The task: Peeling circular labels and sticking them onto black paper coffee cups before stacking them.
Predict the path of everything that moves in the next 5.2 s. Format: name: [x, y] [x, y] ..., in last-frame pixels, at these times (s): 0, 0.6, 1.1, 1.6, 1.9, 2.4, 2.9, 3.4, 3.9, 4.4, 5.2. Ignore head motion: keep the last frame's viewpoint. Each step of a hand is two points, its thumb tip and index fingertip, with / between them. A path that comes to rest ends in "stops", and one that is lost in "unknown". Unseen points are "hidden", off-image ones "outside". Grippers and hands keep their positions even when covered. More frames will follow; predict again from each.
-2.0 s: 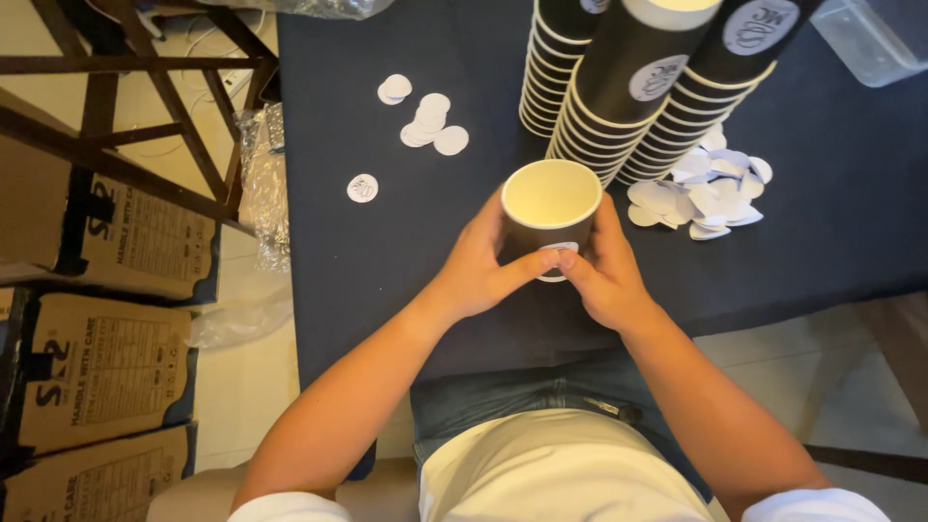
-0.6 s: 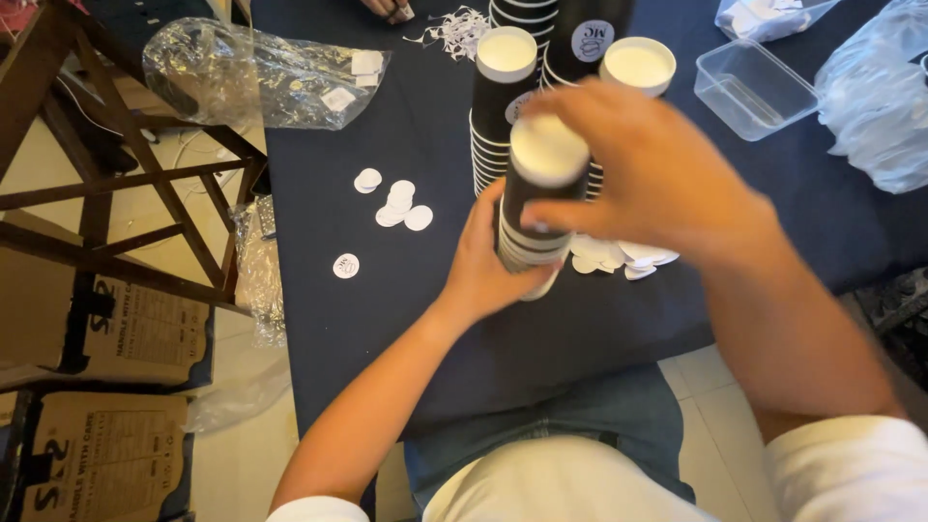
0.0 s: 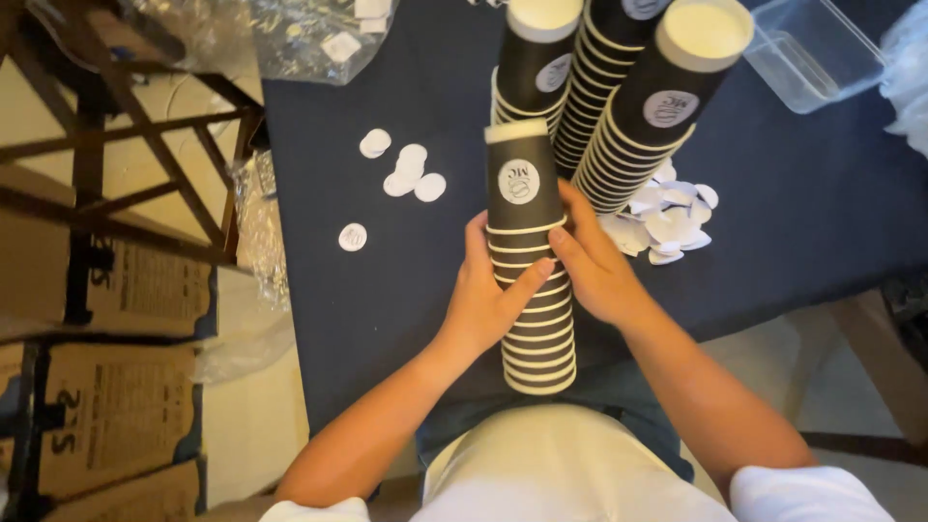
single black paper cup: [539, 384] [540, 413] hidden hidden hidden hidden hidden hidden hidden hidden hidden
stack of black paper cups: [529, 258] [516, 303] [520, 332] [530, 400] [536, 455] [546, 464] [539, 445] [556, 423] [552, 429] [549, 423] [552, 421]
stack of black paper cups: [648, 119] [648, 119] [627, 167] [497, 197] [491, 258] [513, 265] [470, 254] [493, 244] [488, 234] [484, 233] [473, 235]
left hand: [553, 263]/[500, 212] [522, 276]/[459, 232] [521, 313]/[471, 257] [534, 388]/[483, 317] [533, 405]/[474, 339] [555, 403]/[489, 316] [517, 365]/[466, 303] [524, 358]/[482, 294] [509, 362]/[475, 297] [505, 360]/[471, 296] [503, 364]/[461, 299]
right hand: [556, 223]/[542, 174] [636, 179]/[695, 163] [594, 190]/[666, 115] [470, 154]/[468, 146] [482, 234]/[485, 198] [510, 272]/[508, 229] [500, 291]/[492, 250] [521, 278]/[503, 251] [521, 299]/[508, 246] [520, 304]/[506, 246] [516, 303]/[498, 253]

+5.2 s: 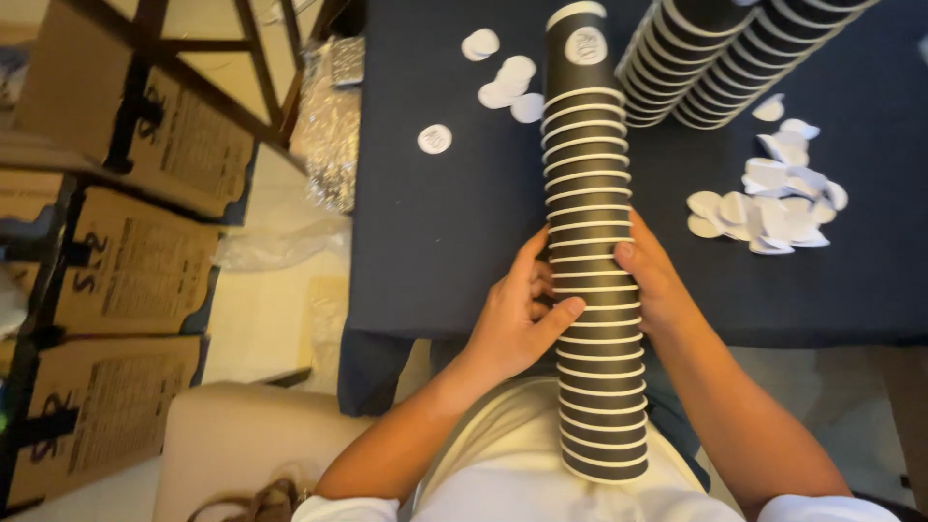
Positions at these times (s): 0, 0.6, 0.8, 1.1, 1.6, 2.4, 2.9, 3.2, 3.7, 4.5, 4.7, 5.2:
stack of black paper cups: [600, 380] [588, 380] [588, 382] [587, 383] [586, 385] [577, 370] [575, 368] [577, 371] [576, 371] [574, 371] [585, 371] [609, 345]
stack of black paper cups: [586, 157] [576, 152] [577, 153] [579, 157] [579, 157] [592, 146] [583, 151] [583, 153] [584, 154] [585, 152] [599, 146] [673, 70]
left hand: [579, 303]/[547, 226] [564, 296]/[539, 227] [565, 296]/[540, 225] [565, 296]/[545, 226] [560, 301]/[541, 229] [580, 238]/[562, 191] [568, 239]/[565, 195] [567, 240]/[564, 196] [569, 241]/[565, 196] [574, 252]/[565, 197] [602, 293]/[565, 196] [650, 280]/[603, 135]
right hand: [609, 244]/[595, 190] [594, 237]/[576, 184] [595, 238]/[581, 183] [595, 239]/[586, 183] [595, 244]/[589, 185] [594, 239]/[604, 174] [581, 243]/[595, 177] [584, 244]/[594, 180] [585, 243]/[595, 179] [587, 244]/[597, 177] [608, 250]/[611, 174] [684, 294]/[697, 158]

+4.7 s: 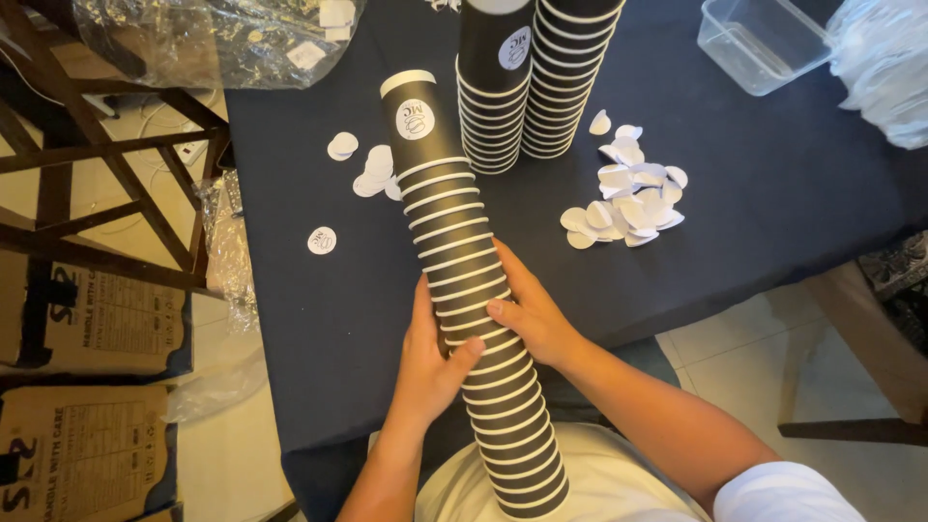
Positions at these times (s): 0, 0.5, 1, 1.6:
stack of black paper cups: [505, 415] [495, 389] [465, 221] [428, 112]
stack of black paper cups: [444, 212] [449, 147] outside outside
left hand: [490, 337]/[438, 259] [506, 318]/[426, 208] [501, 168]/[368, 24] [453, 76]/outside
right hand: [482, 297]/[470, 228] [531, 323]/[510, 202] [489, 186]/[512, 78] [598, 204]/[616, 143]

